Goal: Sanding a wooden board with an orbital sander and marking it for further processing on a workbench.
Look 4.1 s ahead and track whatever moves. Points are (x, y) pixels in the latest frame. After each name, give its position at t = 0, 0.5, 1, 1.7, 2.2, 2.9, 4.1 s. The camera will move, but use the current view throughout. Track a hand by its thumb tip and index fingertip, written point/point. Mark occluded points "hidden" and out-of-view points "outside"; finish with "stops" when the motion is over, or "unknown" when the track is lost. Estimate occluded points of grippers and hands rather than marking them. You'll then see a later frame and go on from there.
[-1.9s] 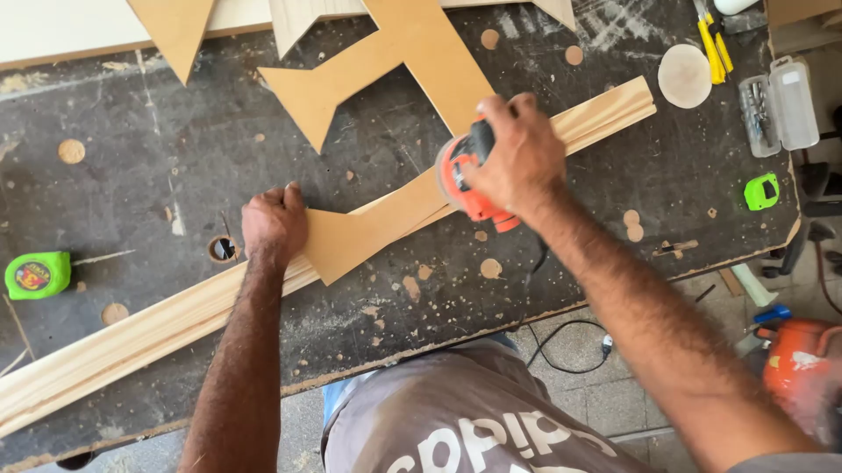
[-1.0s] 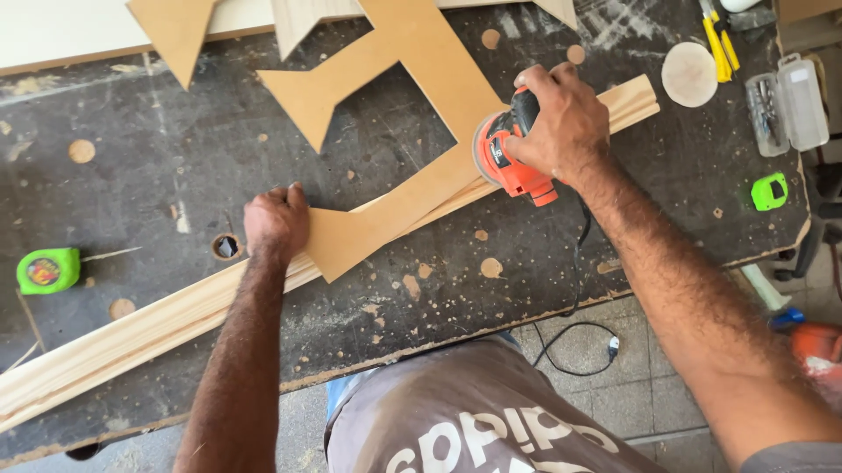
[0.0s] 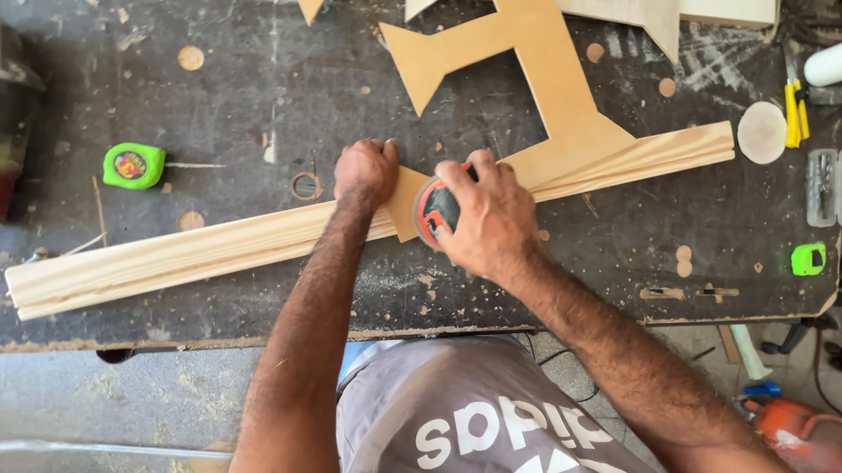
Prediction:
orange and black orbital sander: (442, 213) (419, 230) (419, 213) (493, 193) (513, 181) (613, 141) (464, 202)
right hand: (445, 227)/(444, 174) (427, 253)/(421, 204) (427, 229)/(427, 174) (497, 202)/(512, 153) (511, 185)/(531, 139) (615, 123)/(654, 77) (469, 210)/(480, 155)

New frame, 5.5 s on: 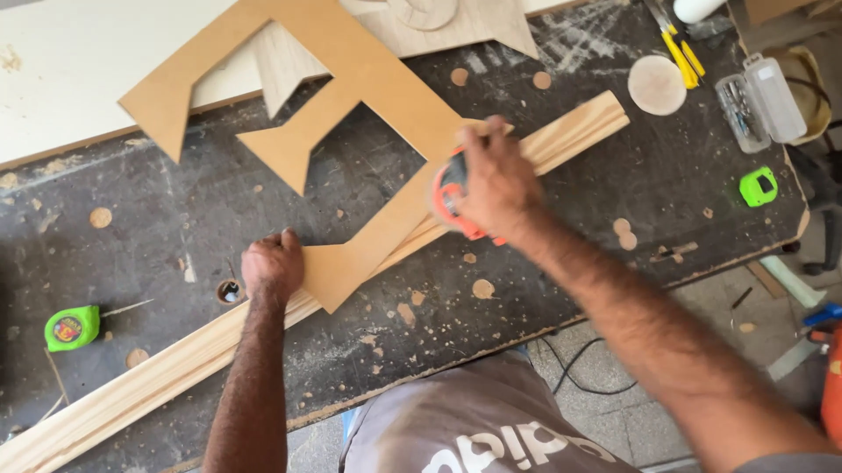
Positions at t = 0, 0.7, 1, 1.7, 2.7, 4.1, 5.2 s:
orange and black orbital sander: (457, 192) (456, 200) (486, 212) (471, 213) (460, 267) (464, 297) (473, 288)
tan wooden letter E: (368, 74) (368, 71) (365, 69) (324, 65) stops
long pine boards: (305, 302) (305, 302) (305, 302) (335, 263) (331, 278) (340, 290) (344, 291)
left hand: (291, 232)/(295, 248) (310, 245)/(270, 239) (396, 249)/(370, 218) (358, 297)/(317, 265) (335, 315)/(292, 286) (316, 312)/(298, 289) (317, 314)/(300, 296)
right hand: (462, 193)/(467, 141) (455, 212)/(466, 169) (490, 223)/(499, 173) (470, 220)/(452, 164) (472, 287)/(462, 226) (475, 313)/(470, 259) (483, 301)/(474, 244)

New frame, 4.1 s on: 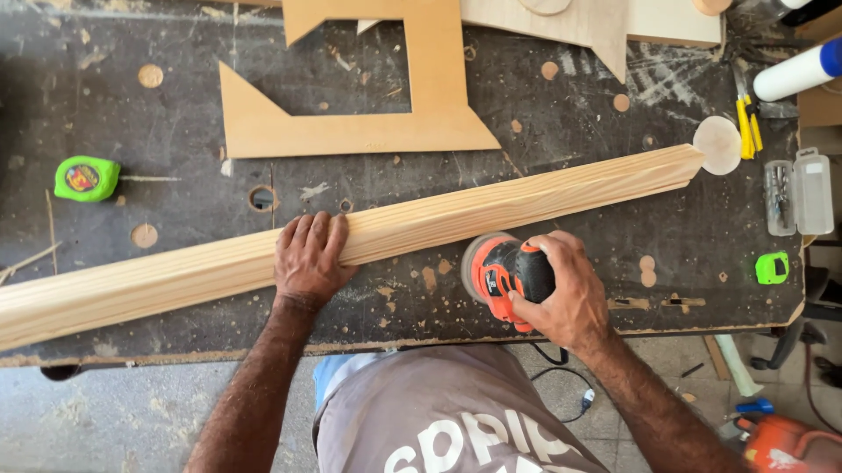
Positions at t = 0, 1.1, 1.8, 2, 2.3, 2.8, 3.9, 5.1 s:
orange and black orbital sander: (508, 276) (518, 270) (534, 264) (534, 267) (540, 269) (548, 256) (691, 256) (761, 257)
long pine boards: (358, 238) (358, 241) (360, 239) (356, 237) (358, 228) (344, 219) (463, 197) hidden
worn gray sandpaper piece: (789, 111) (789, 111) (789, 111) (789, 111) (789, 111) (789, 111) (789, 111) (712, 113)
left hand: (347, 246)/(343, 216) (350, 248)/(343, 223) (350, 247)/(344, 221) (349, 247)/(343, 218) (354, 253)/(341, 205) (356, 248)/(333, 200) (551, 252)/(545, 214) unknown
right hand: (511, 295)/(529, 240) (521, 286)/(535, 228) (538, 280)/(558, 221) (539, 281)/(566, 220) (543, 285)/(566, 229) (534, 275)/(579, 216) (689, 269)/(731, 224) (732, 113)/(727, 105)

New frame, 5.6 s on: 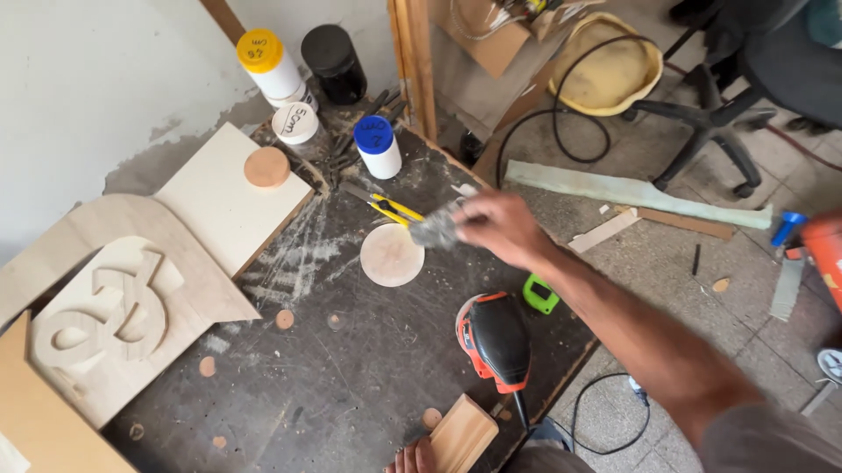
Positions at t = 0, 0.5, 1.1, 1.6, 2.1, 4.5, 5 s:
long pine boards: hidden (471, 443) outside stops
worn gray sandpaper piece: (438, 227) outside outside outside (801, 405) hidden hidden
right hand: (459, 237)/(453, 224) (479, 457)/(470, 427) outside outside (763, 383)/(744, 380) (505, 14)/(508, 19) outside

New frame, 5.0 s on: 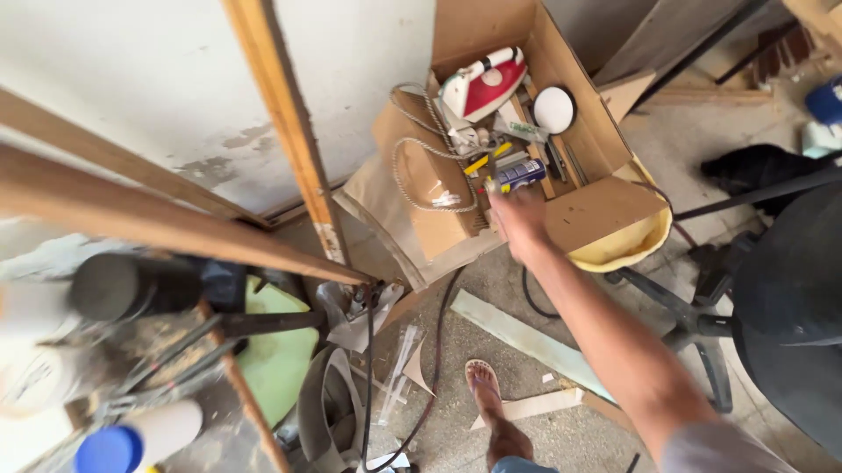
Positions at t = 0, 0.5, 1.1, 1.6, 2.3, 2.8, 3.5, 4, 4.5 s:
metal knife: (495, 184) outside outside outside outside outside outside outside outside
right hand: (491, 193)/(507, 205) outside outside outside outside outside outside outside outside

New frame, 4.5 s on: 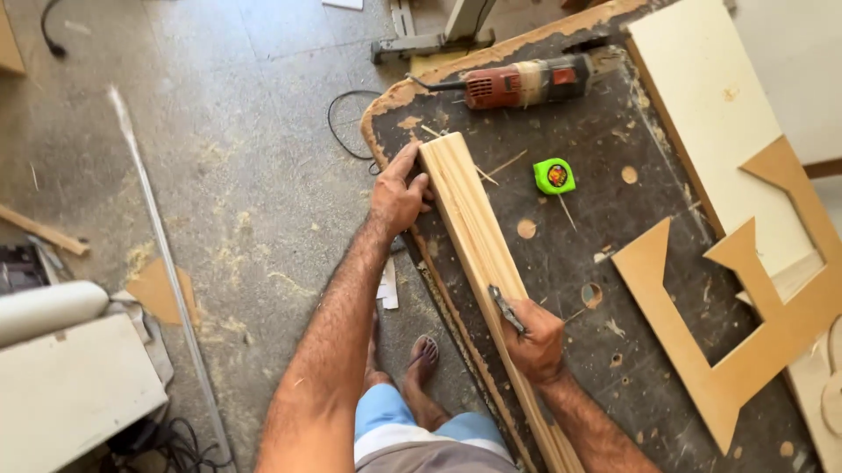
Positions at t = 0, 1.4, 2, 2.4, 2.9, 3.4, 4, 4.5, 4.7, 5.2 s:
worn gray sandpaper piece: (505, 309) (448, 179) (447, 172) (440, 161) (438, 157) (430, 142) (448, 183) (457, 199) (479, 242) (468, 227)
metal knife: (531, 368) (474, 244) (474, 239) (468, 227) (465, 224) (458, 212) (478, 250) (487, 268) (507, 306) (500, 295)
left hand: (421, 175)/(421, 143) (427, 159)/(417, 131) (426, 158)/(417, 131) (426, 157)/(417, 130) (423, 159)/(416, 131) (422, 159)/(413, 133) (428, 157)/(418, 132) (429, 156)/(417, 133) (431, 153)/(421, 132) (423, 145)/(412, 125)
right hand: (497, 307)/(497, 309) (439, 180)/(447, 184) (442, 178)/(447, 184) (429, 161)/(440, 171) (428, 162)/(439, 161) (418, 142)/(429, 150) (439, 185)/(448, 194) (455, 202)/(459, 208) (475, 249)/(482, 252) (460, 228)/(465, 233)

